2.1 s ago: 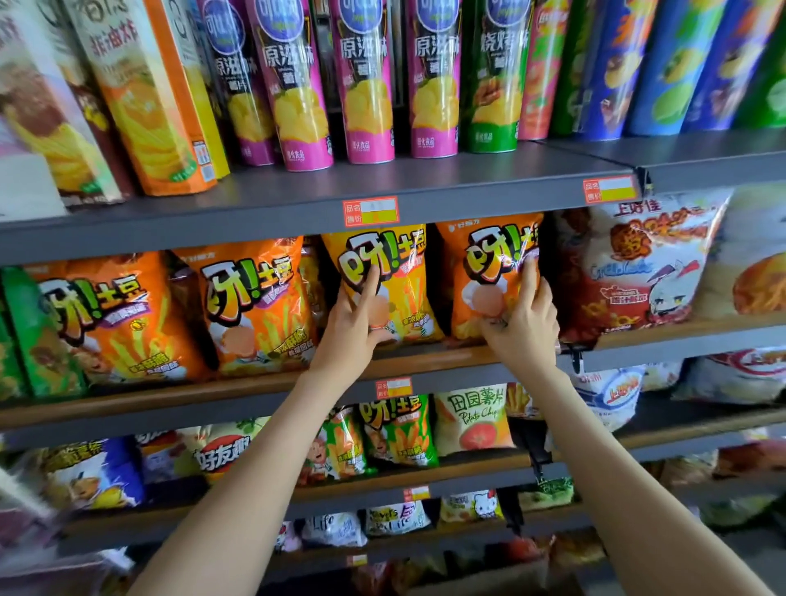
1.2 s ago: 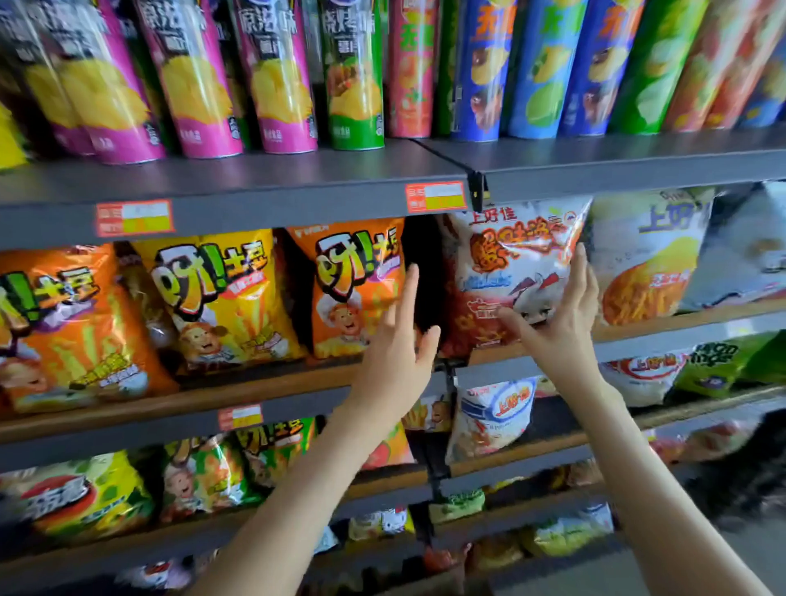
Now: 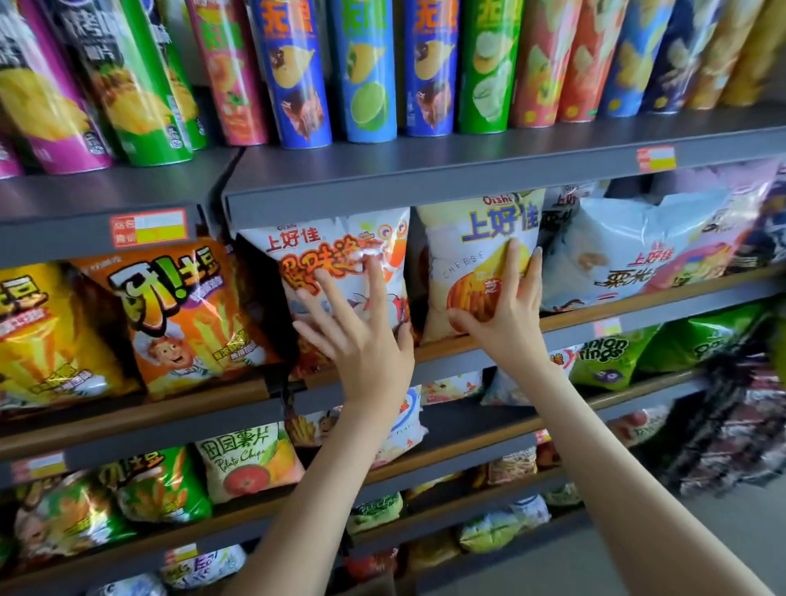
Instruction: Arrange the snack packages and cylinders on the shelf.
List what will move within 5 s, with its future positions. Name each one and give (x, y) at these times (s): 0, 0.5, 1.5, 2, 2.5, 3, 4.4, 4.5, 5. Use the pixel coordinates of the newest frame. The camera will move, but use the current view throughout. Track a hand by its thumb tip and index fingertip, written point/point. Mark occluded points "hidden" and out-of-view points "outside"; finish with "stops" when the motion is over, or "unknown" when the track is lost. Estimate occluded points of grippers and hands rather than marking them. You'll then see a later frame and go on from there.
light blue Oishi snack bag: (626, 249) (612, 249) (569, 243) (572, 244) (572, 244) (591, 240) (670, 215) stops
pink Oishi snack bag: (718, 221) (718, 221) (707, 221) (679, 229) (666, 231) (675, 229) (639, 249) stops
left hand: (406, 326)/(368, 261) (606, 292)/(601, 230) (649, 264)/(609, 203) (638, 255)/(609, 191) (622, 264)/(598, 202) (655, 260)/(639, 206) (680, 73)/outside (679, 75)/outside (733, 49)/outside
right hand: (447, 308)/(510, 240) (620, 274)/(687, 219) (689, 237)/(741, 190) (673, 238)/(742, 175) (668, 251)/(731, 190) (717, 243)/(762, 191) (738, 66)/outside (739, 65)/outside (768, 33)/outside

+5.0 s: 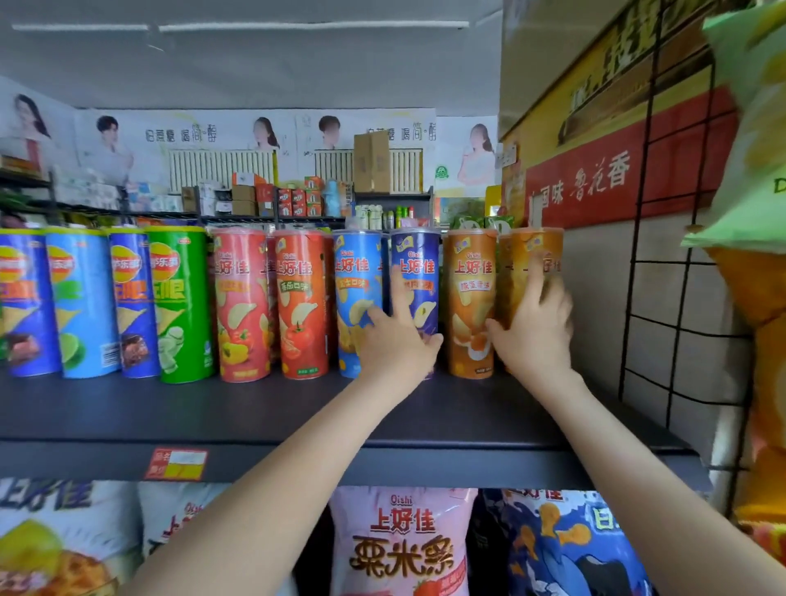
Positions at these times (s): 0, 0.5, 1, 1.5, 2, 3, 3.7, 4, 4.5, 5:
pink Lay's chip can: hidden (5, 305) (5, 305) (5, 305) (3, 302) (8, 302) outside outside outside outside
left hand: (436, 329)/(389, 263) (123, 362)/(79, 293) outside outside outside outside outside outside outside outside
right hand: (488, 315)/(541, 249) (203, 352)/(229, 265) outside outside outside outside outside outside outside outside

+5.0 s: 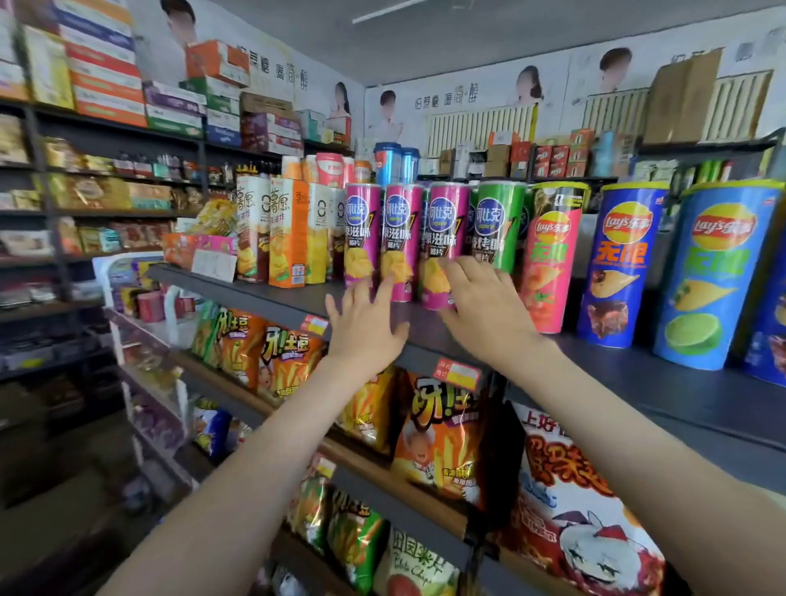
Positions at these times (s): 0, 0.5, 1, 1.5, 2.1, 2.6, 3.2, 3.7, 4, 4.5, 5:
purple Copico chip can: hidden hidden (347, 238) (347, 238) (347, 238) (347, 238) (325, 233) (319, 233) (313, 232) (300, 230) (306, 235)
orange and white chip carton: (287, 234) (287, 234) (287, 234) (287, 234) (287, 234) (279, 237) (271, 233) stops
left hand: (406, 316)/(388, 266) (329, 367)/(321, 337) (231, 374)/(235, 364) (242, 332)/(246, 311) (246, 218)/(247, 182) (291, 205)/(296, 168) (287, 205)/(290, 165) (290, 206)/(291, 166) stops
right hand: (441, 303)/(441, 257) (357, 358)/(357, 333) (244, 358)/(259, 343) (264, 324)/(282, 309) (293, 228)/(301, 210) (342, 192)/(348, 184) (336, 185)/(332, 193) (332, 194)/(332, 187) (335, 212)/(323, 186) (334, 207)/(315, 191) (318, 227)/(322, 177)

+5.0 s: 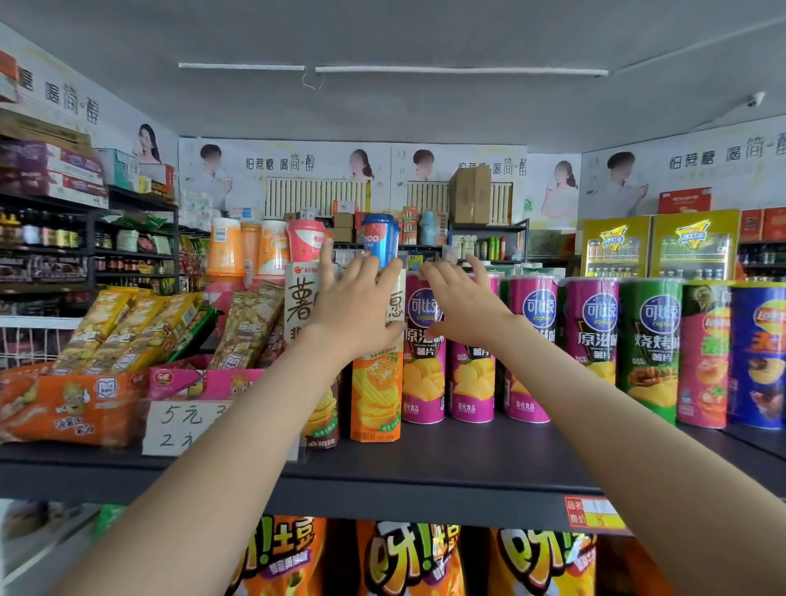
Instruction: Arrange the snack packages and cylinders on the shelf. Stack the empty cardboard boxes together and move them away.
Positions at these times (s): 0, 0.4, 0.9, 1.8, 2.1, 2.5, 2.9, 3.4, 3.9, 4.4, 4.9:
left hand: (408, 314)/(397, 247) (407, 314)/(398, 247) (428, 426)/(416, 374) unknown
right hand: (421, 332)/(421, 262) (424, 331)/(424, 259) (462, 424)/(464, 367) outside unknown

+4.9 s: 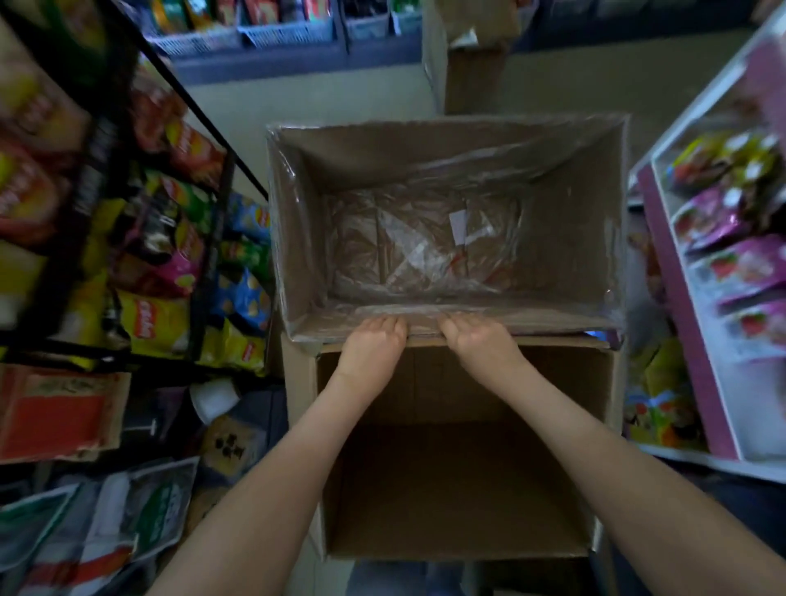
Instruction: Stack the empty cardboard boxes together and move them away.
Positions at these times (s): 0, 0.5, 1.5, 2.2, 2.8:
plastic-lined cardboard box: (448, 231) (399, 32) outside outside outside
plain open cardboard box: (454, 449) (424, 231) outside outside outside
left hand: (381, 383)/(391, 350) (357, 140)/(368, 116) outside outside outside
right hand: (467, 363)/(454, 334) (437, 163)/(421, 134) outside outside outside

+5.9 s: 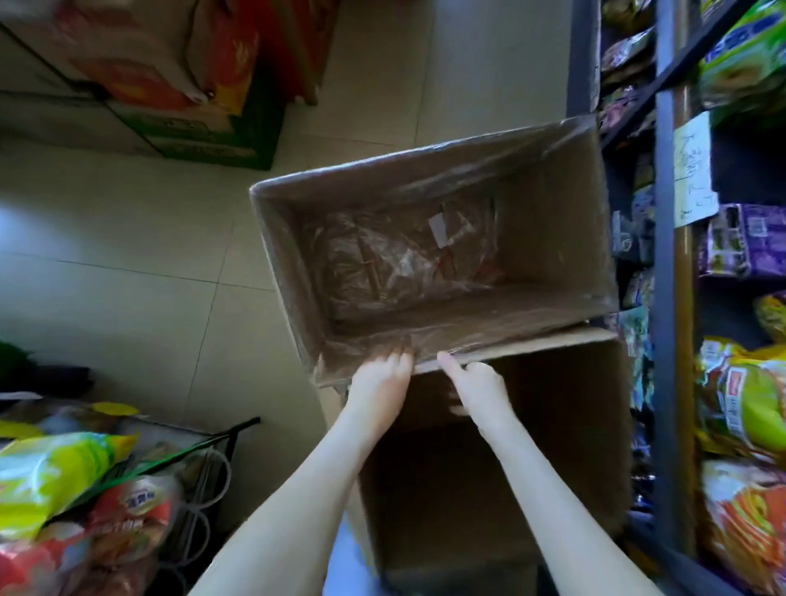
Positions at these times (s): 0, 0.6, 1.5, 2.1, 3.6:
plastic-lined cardboard box: (436, 252) (403, 34) outside outside hidden
plain open cardboard box: (485, 461) (449, 238) (415, 59) (408, 28) hidden
left hand: (393, 375)/(401, 369) (361, 212)/(383, 184) (373, 23)/(384, 15) (390, 52)/(388, 45) outside
right hand: (432, 351)/(445, 376) (445, 181)/(431, 175) (417, 10)/(412, 9) (407, 51)/(402, 47) outside

